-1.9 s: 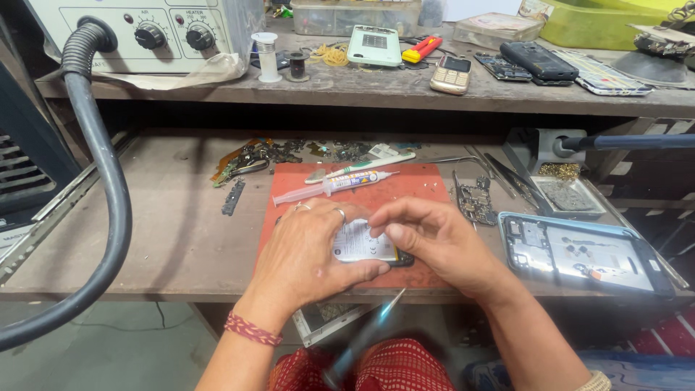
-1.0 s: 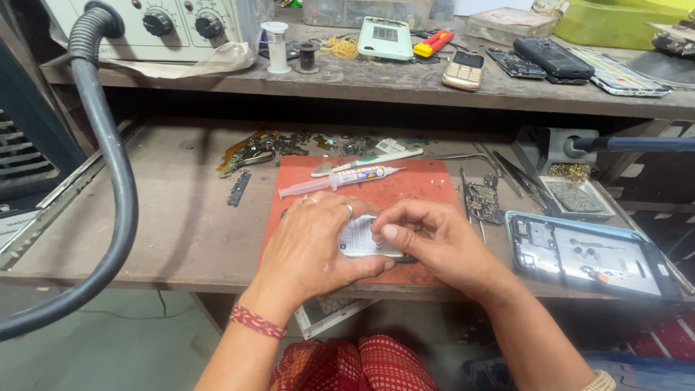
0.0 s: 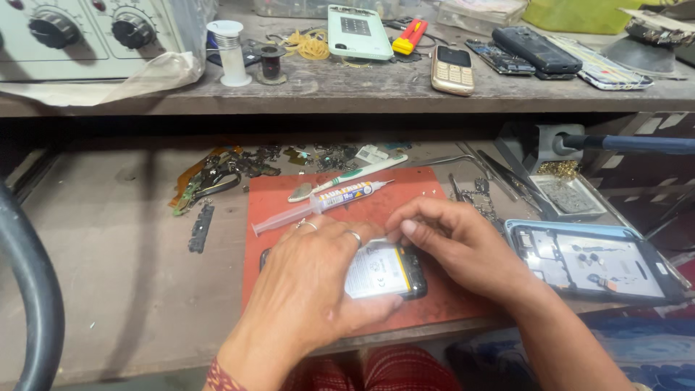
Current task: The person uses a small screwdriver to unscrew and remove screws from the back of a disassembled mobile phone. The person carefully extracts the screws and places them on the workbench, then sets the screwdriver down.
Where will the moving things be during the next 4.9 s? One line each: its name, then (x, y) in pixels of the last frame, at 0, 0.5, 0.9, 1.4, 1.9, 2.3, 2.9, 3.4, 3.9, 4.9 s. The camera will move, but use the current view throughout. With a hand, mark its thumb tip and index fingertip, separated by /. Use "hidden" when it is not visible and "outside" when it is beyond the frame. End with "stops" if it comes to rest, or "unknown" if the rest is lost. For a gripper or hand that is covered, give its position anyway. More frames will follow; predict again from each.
opened smartphone with white battery: (350, 275) (349, 268) (361, 273) (357, 275) (351, 274) (351, 274) (344, 294) (345, 280) stops
left hand: (393, 301)/(379, 237) (384, 300)/(376, 236) (396, 301)/(382, 237) (391, 300)/(375, 243) (391, 303)/(369, 245) (391, 298)/(370, 243) (380, 329)/(363, 260) (379, 313)/(366, 254) (386, 307)/(370, 247) (374, 309)/(359, 251)
right hand: (404, 229)/(391, 233) (402, 231)/(391, 237) (412, 232)/(397, 239) (410, 231)/(397, 239) (430, 258)/(415, 253) (447, 271)/(434, 262) (412, 277)/(397, 279) (417, 264)/(407, 266) (448, 282)/(431, 281) (457, 291)/(441, 284)

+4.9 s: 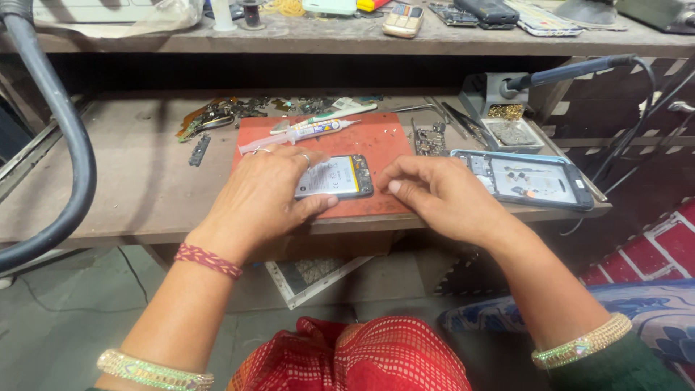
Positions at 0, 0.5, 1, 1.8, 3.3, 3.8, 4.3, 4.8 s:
left hand: (328, 202)/(318, 160) (321, 207)/(321, 156) (324, 199)/(321, 150) (364, 276)/(363, 257) (343, 200)/(343, 156) (338, 203)/(350, 148) (337, 180)/(335, 157) (328, 192)/(353, 150)
right hand: (392, 187)/(383, 186) (387, 191)/(379, 185) (394, 197)/(386, 192) (398, 271)/(386, 263) (387, 193)/(380, 181) (384, 163)/(377, 157) (366, 145)/(367, 154) (369, 153)/(363, 164)

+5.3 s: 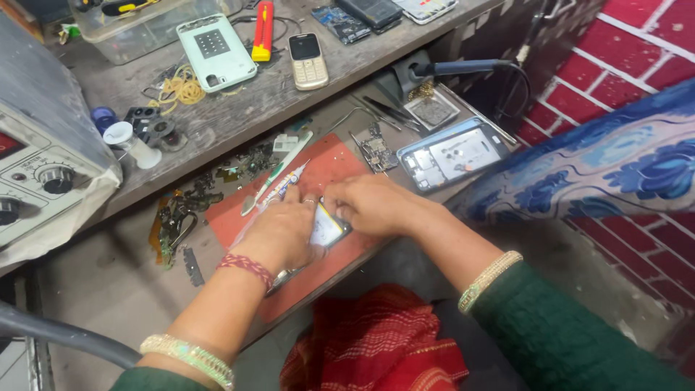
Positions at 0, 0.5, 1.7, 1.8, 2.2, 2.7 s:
opened smartphone with white battery: (312, 239) (306, 240) (306, 244) (305, 241) (304, 240) (294, 252)
right hand: (343, 215)/(339, 209) (338, 226)/(322, 208) (336, 235)/(321, 221) (338, 235)/(323, 224) (339, 236)/(319, 217) (337, 245)/(322, 226)

